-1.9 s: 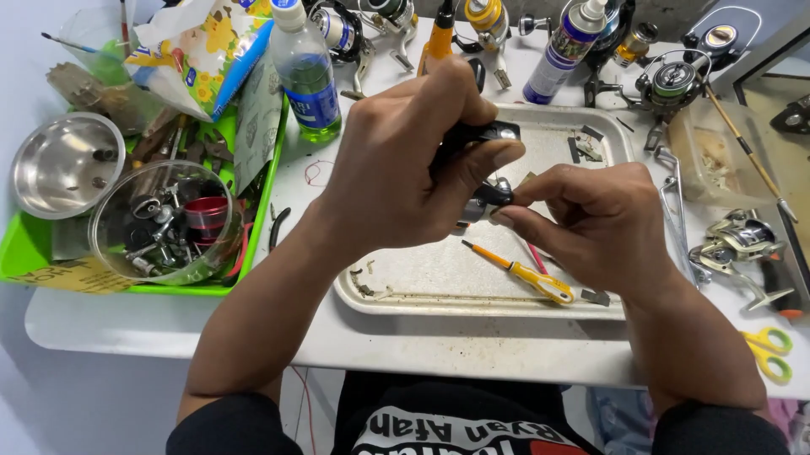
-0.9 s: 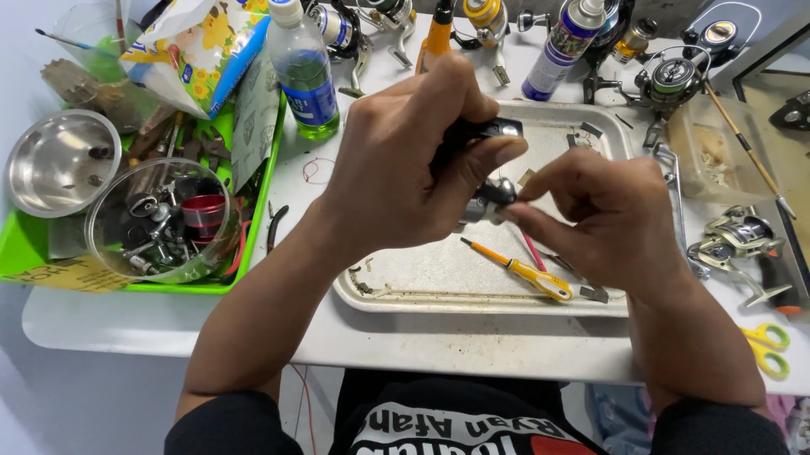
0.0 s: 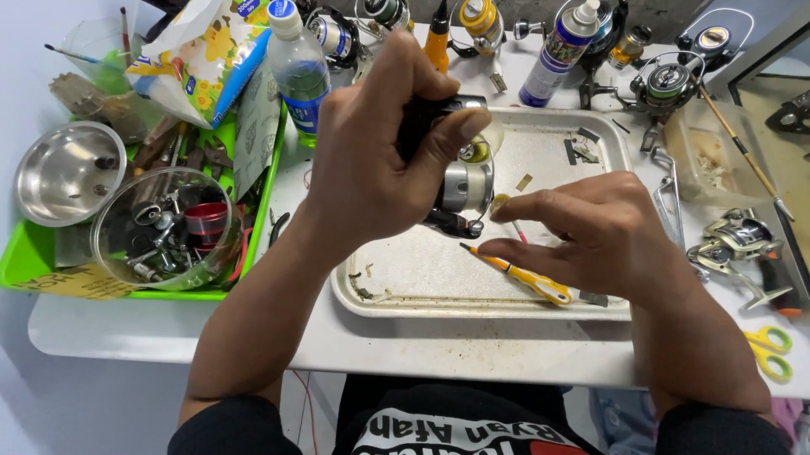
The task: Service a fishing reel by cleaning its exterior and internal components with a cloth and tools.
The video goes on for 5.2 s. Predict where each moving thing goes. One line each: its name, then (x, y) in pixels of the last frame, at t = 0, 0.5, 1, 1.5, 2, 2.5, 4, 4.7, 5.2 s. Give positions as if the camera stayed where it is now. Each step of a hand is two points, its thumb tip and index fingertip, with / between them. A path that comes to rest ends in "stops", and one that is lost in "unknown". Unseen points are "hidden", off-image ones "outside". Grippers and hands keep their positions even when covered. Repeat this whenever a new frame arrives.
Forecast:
black and silver spinning reel: (449, 162) (461, 189) (459, 174) (453, 171) (457, 175) (472, 193) (475, 180) (449, 161) (462, 177)
left hand: (482, 116)/(427, 101) (500, 154)/(464, 133) (498, 146)/(452, 129) (485, 136)/(443, 121) (492, 151)/(456, 132) (510, 173)/(471, 150) (510, 154)/(466, 141) (466, 113)/(416, 103) (492, 138)/(449, 119)
right hand: (481, 256)/(499, 217) (508, 184)/(504, 172) (487, 236)/(506, 222) (483, 230)/(508, 240) (493, 204)/(483, 203) (502, 183)/(542, 198) (508, 222)/(522, 213) (494, 243)/(494, 224) (505, 239)/(505, 227)

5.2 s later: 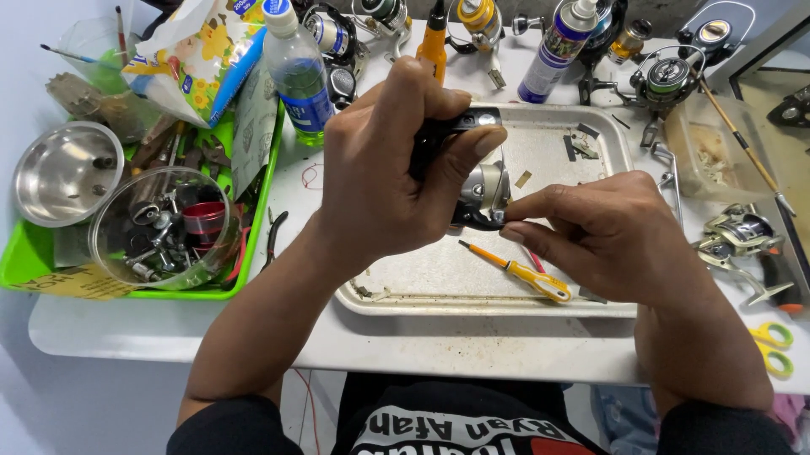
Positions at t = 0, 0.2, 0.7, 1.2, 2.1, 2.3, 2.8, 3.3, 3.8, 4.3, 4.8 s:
black and silver spinning reel: (463, 174) (461, 174) (461, 177) (454, 181) (494, 139) (493, 127) (513, 95) (506, 110) (514, 118) (501, 110) (497, 115)
left hand: (493, 135)/(449, 117) (492, 134)/(448, 118) (495, 136)/(444, 120) (478, 98)/(445, 68) (508, 118)/outside (508, 112)/outside (559, 166)/(513, 85) (559, 175)/(482, 63) (561, 183)/(498, 62) (555, 171)/(490, 40) (546, 187)/(480, 35)
right hand: (506, 237)/(507, 225) (498, 249)/(506, 228) (519, 232)/(526, 232) (551, 175)/(532, 184) (606, 78)/(590, 104) (621, 77)/(597, 96) (674, 85)/(649, 96) (684, 119)/(649, 129) (680, 109)/(634, 130) (560, 156)/(571, 93) (605, 147)/(632, 84)

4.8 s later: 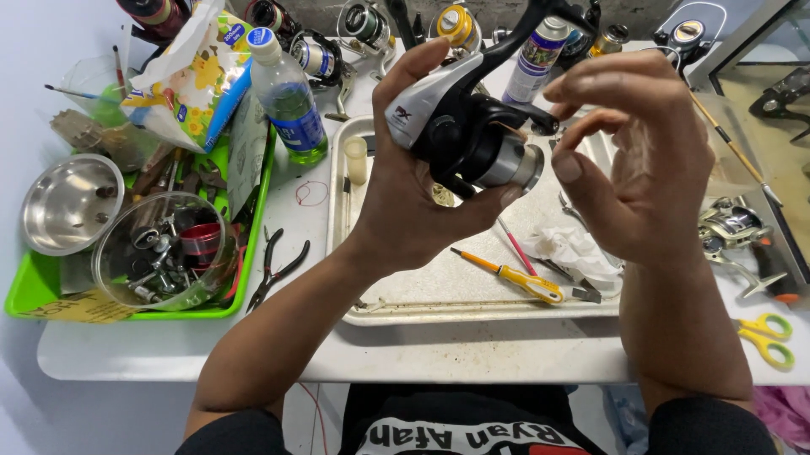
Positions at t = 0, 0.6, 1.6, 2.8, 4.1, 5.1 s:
black and silver spinning reel: (461, 126) (482, 135) (484, 134) (453, 136) (457, 118) (461, 121)
left hand: (514, 191)/(437, 53) (503, 201)/(463, 59) (508, 177)/(453, 65) (486, 186)/(440, 82) (476, 166)/(442, 63) (451, 175)/(435, 56)
right hand: (562, 151)/(581, 90) (542, 158)/(543, 161) (526, 157)/(541, 155) (515, 176)/(523, 173) (492, 144)/(498, 144) (493, 167)/(490, 162)

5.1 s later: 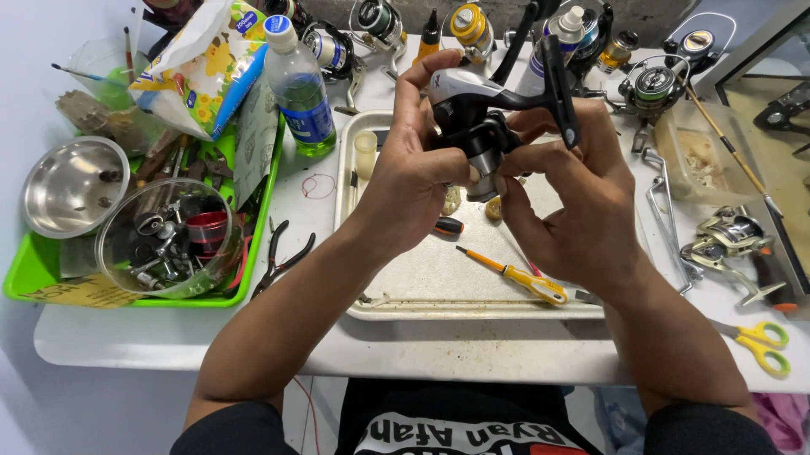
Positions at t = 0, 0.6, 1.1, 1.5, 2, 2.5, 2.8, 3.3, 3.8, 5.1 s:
black and silver spinning reel: (478, 124) (491, 128) (488, 124) (521, 104) (528, 107) (498, 112) (483, 114) (480, 117) (490, 111) (457, 72)
left hand: (466, 177)/(454, 58) (483, 177)/(476, 66) (481, 175)/(480, 55) (513, 157)/(491, 79) (516, 169)/(494, 71) (487, 157)/(475, 72) (463, 159)/(473, 79) (454, 159)/(470, 94) (490, 126)/(490, 86) (474, 115)/(430, 34)
right hand: (509, 171)/(507, 166) (530, 180)/(528, 180) (522, 145)/(529, 139) (566, 130)/(570, 124) (557, 145)/(565, 133) (514, 160)/(518, 150) (491, 169)/(490, 163) (475, 175)/(475, 180) (500, 180)/(491, 181) (513, 149)/(530, 152)

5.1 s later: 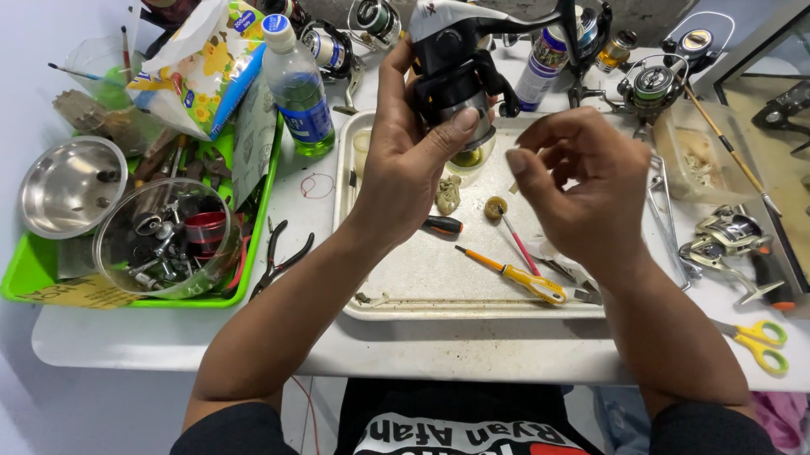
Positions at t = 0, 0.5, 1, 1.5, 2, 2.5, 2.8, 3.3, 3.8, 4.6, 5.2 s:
black and silver spinning reel: (453, 71) (482, 93) (490, 100) (475, 93) (468, 78) (456, 97) (452, 95) (453, 80) (444, 78) (442, 91) (457, 98)
yellow-handled scissors: (744, 336) (744, 336) (744, 336) (744, 336) (744, 336) (744, 336) (747, 334) (732, 345) (618, 249) (509, 185) (519, 171)
left hand: (471, 114)/(426, 33) (498, 139)/(463, 61) (497, 141)/(475, 71) (492, 135)/(462, 59) (486, 132)/(437, 32) (480, 128)/(420, 28) (471, 126)/(409, 19) (463, 108)/(411, 39) (482, 129)/(398, 27) (485, 137)/(400, 30) (496, 153)/(427, 43)
right hand: (509, 148)/(527, 150) (519, 156)/(526, 163) (532, 141)/(536, 157) (597, 136)/(589, 149) (671, 162)/(665, 168) (772, 334)/(773, 314) (754, 365)/(765, 338) (765, 371)/(770, 355) (591, 270)/(594, 255) (488, 228)/(510, 217) (493, 214)/(548, 195)

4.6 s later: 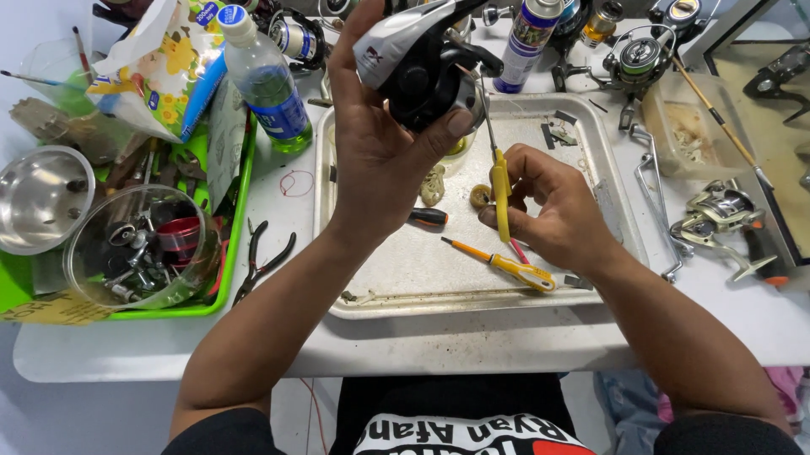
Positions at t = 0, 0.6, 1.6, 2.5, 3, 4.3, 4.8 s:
black and silver spinning reel: (420, 71) (436, 78) (432, 75) (408, 59) (434, 70) (452, 129) (506, 112)
yellow-handled scissors: (497, 167) (506, 152) (511, 149) (588, 153) (637, 134) hidden hidden
left hand: (468, 118)/(371, 7) (480, 135)/(401, 19) (474, 129)/(409, 21) (431, 92)/(402, 31) (454, 106)/(416, 20) (452, 120)/(452, 82) (437, 107)/(451, 84)
right hand: (478, 213)/(501, 200) (483, 199)/(539, 175) (491, 181)/(542, 171) (597, 180)/(627, 177) (635, 156)/(660, 174) (502, 192)/(517, 143) (569, 162)/(565, 190)

